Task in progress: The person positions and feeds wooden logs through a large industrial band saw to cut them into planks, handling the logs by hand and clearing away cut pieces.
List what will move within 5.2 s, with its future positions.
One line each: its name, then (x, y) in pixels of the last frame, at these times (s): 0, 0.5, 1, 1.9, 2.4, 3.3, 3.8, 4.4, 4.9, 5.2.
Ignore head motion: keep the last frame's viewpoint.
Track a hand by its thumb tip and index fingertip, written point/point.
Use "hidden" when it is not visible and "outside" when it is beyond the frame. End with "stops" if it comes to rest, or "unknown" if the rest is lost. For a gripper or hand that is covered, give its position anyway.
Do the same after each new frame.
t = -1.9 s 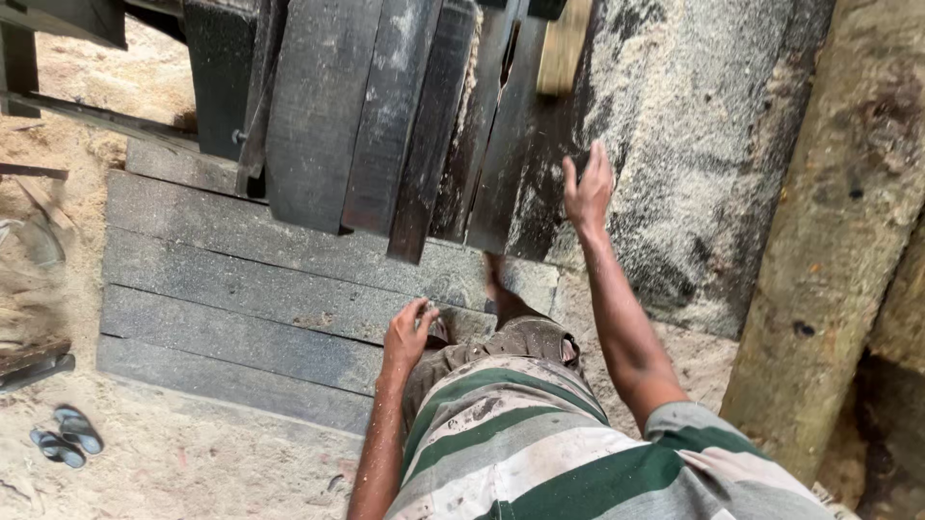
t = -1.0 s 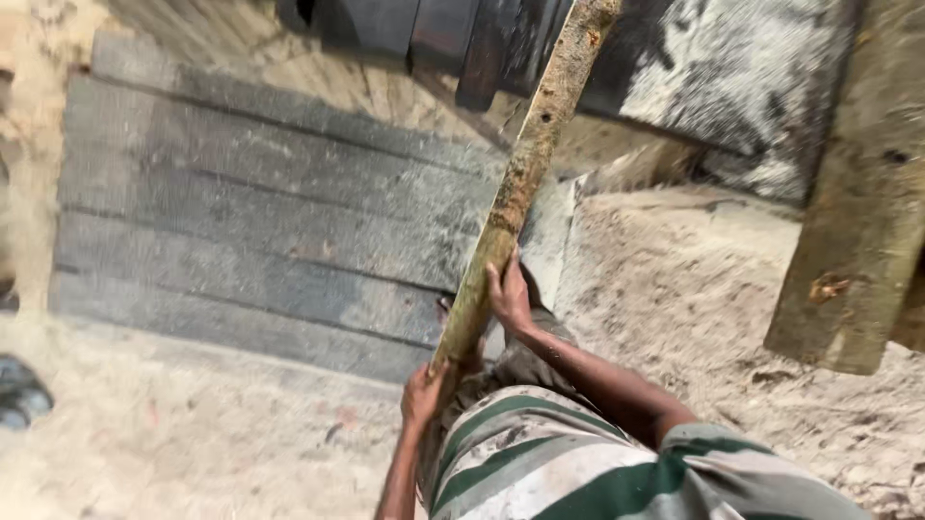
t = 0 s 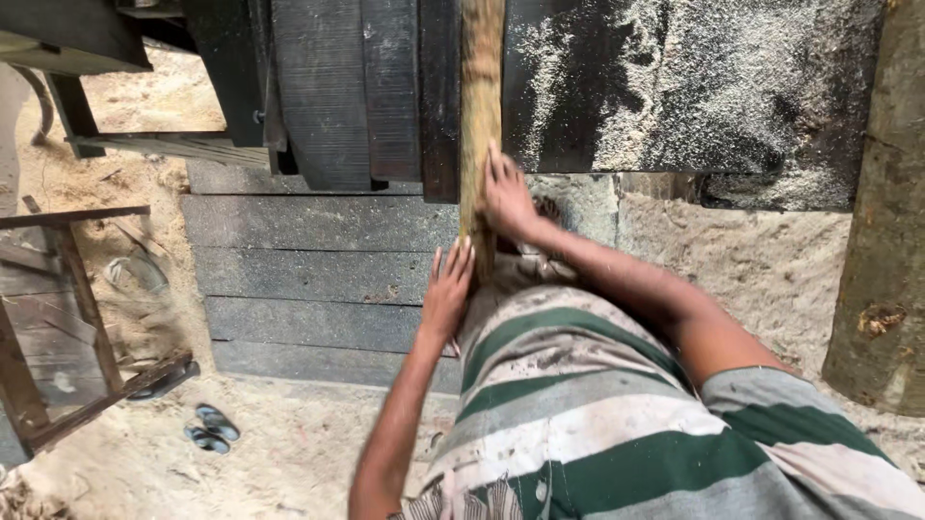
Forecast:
narrow bark-edged plank: (481, 123) (491, 17) outside hidden hidden hidden hidden hidden hidden hidden
dark wooden spacer block: (439, 94) (439, 94) (439, 94) (462, 64) (489, 179) (316, 1) stops
long straight greenish-brown log: (887, 209) (887, 209) (887, 209) (887, 209) (887, 209) (887, 209) (887, 209) (904, 255) (871, 198) (833, 186)
left hand: (464, 281)/(471, 247) (473, 124)/(478, 91) (493, 71)/(495, 47) (454, 179)/(457, 182) (476, 299)/(466, 270) (426, 191)/(421, 189) outside outside (564, 338)/(552, 322) (573, 317)/(559, 299)
right hand: (484, 203)/(494, 156) (541, 131)/(540, 109) (559, 155)/(562, 122) (699, 205)/(766, 216) (497, 161)/(484, 178) (661, 297)/(660, 294) outside outside/(910, 338) (899, 354)/(870, 350) (842, 350)/(805, 342)

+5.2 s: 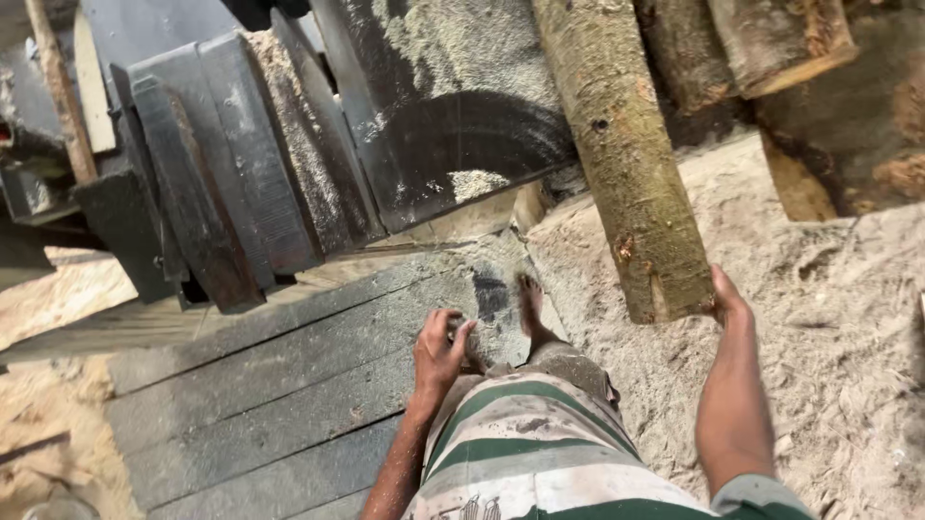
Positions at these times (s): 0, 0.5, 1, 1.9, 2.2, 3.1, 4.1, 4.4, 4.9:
long straight greenish-brown log: (619, 152) (590, 153) (583, 154) (479, 165) (483, 160) (475, 177) (475, 174) stops
rough log with splintered end: (781, 43) (781, 43) (781, 43) (781, 43) (781, 43) (781, 43) (781, 43) (781, 43) (714, 57)
left hand: (471, 325)/(458, 317) (464, 325)/(451, 314) (465, 340)/(456, 331) (522, 289)/(528, 296) (521, 294)/(517, 301) (503, 303)/(490, 305) (507, 318)/(495, 315) (503, 315)/(486, 314) (505, 310)/(507, 311)
right hand: (712, 260)/(695, 269) (708, 284)/(686, 272) (672, 278)/(665, 301) (548, 297)/(589, 265) (544, 300)/(586, 274) (561, 298)/(577, 285) (525, 304)/(566, 261) (601, 189)/(649, 164) (768, 41)/(831, 19)

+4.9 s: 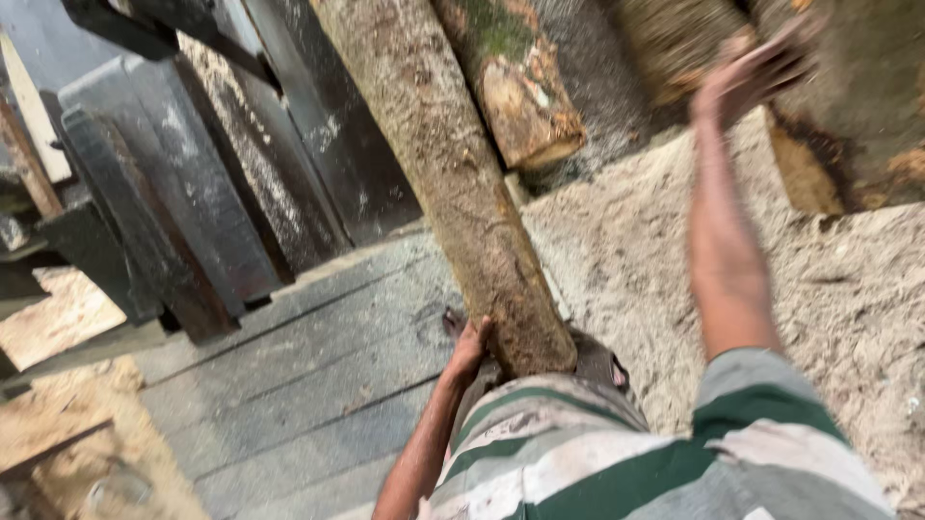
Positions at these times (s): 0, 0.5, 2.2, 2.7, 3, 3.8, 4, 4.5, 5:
long straight greenish-brown log: (441, 173) (453, 168) (391, 154) (396, 131) (405, 113) (427, 160) (446, 185) (437, 220) (445, 228)
mossy log with reddish patches: (512, 79) (515, 58) (235, 38) stops
rough log with splintered end: (679, 51) (206, 35) stops
left hand: (486, 319)/(490, 314) (488, 314)/(493, 312) (416, 305)/(448, 288) (417, 241)/(456, 228) unknown
right hand: (741, 15)/outside (505, 124)/(523, 93) (499, 242)/(477, 267) (471, 213)/(452, 232) (471, 185)/(453, 201) (513, 232)/(492, 260) (529, 262)/(510, 293) (527, 306)/(546, 326) (545, 317)/(550, 332)

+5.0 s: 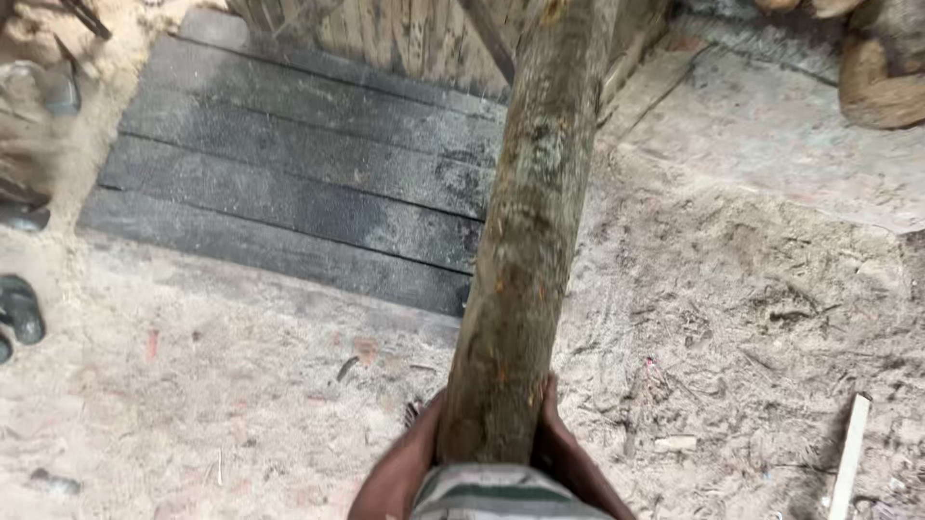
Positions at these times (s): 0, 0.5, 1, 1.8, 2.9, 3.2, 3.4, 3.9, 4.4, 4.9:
long straight greenish-brown log: (532, 224) (532, 195) (528, 203) (529, 204) (526, 187) (529, 188) (532, 189) (543, 172) (550, 158) (569, 153)
right hand: (555, 376)/(534, 381) (559, 332)/(531, 341) (548, 337)/(514, 334) (558, 340)/(529, 355) (552, 326)/(546, 345) (553, 325)/(545, 341) (554, 320)/(537, 331) (563, 304)/(547, 315) (573, 302)/(564, 322) (589, 295)/(576, 306)

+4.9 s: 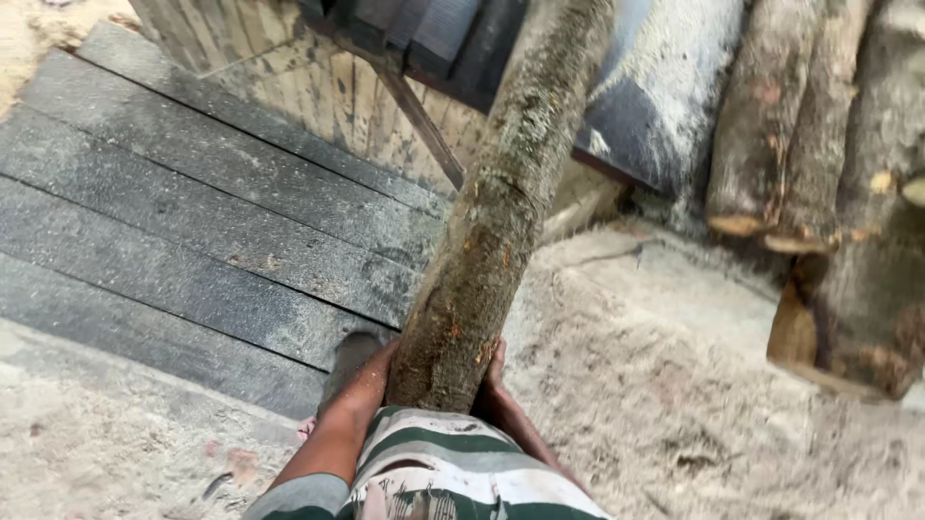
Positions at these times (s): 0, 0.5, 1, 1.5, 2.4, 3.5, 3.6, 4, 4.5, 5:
long straight greenish-brown log: (500, 202) (513, 199) (513, 177) (507, 163) (518, 144) (524, 124) (520, 119) (525, 94) (549, 60) (568, 19)
right hand: (504, 333)/(489, 344) (513, 322)/(477, 319) (515, 300)/(492, 300) (516, 277)/(481, 279) (522, 254)/(487, 251) (503, 224)/(515, 221) (503, 214)/(512, 214) (517, 166)/(528, 169) (558, 99)/(559, 106) (570, 66)/(585, 92)

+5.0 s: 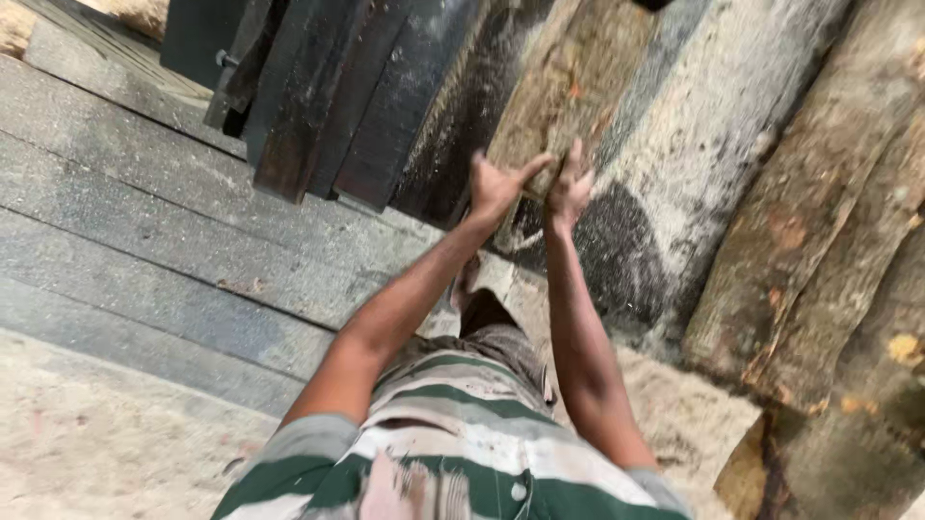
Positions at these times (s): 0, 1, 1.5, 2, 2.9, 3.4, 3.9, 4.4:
long straight greenish-brown log: (575, 94) (598, 27) outside outside (687, 277) (602, 374) (563, 474) (563, 474)
thin bark-covered slab: hidden hidden hidden outside outside (520, 297) (443, 321) (412, 408)
left hand: (537, 163)/(493, 169) (456, 257)/(453, 253) (337, 338)/(350, 348) (363, 357)/(362, 364) (471, 323)/(461, 311) (463, 423)/(458, 403) (400, 416)/(392, 390) outside/(361, 484)
right hand: (574, 145)/(592, 162) (645, 12)/(633, 37) outside (657, 29)/(674, 34) (607, 326)/(652, 321) (580, 449)/(607, 436) (471, 482)/(500, 470) (417, 485)/(456, 461)

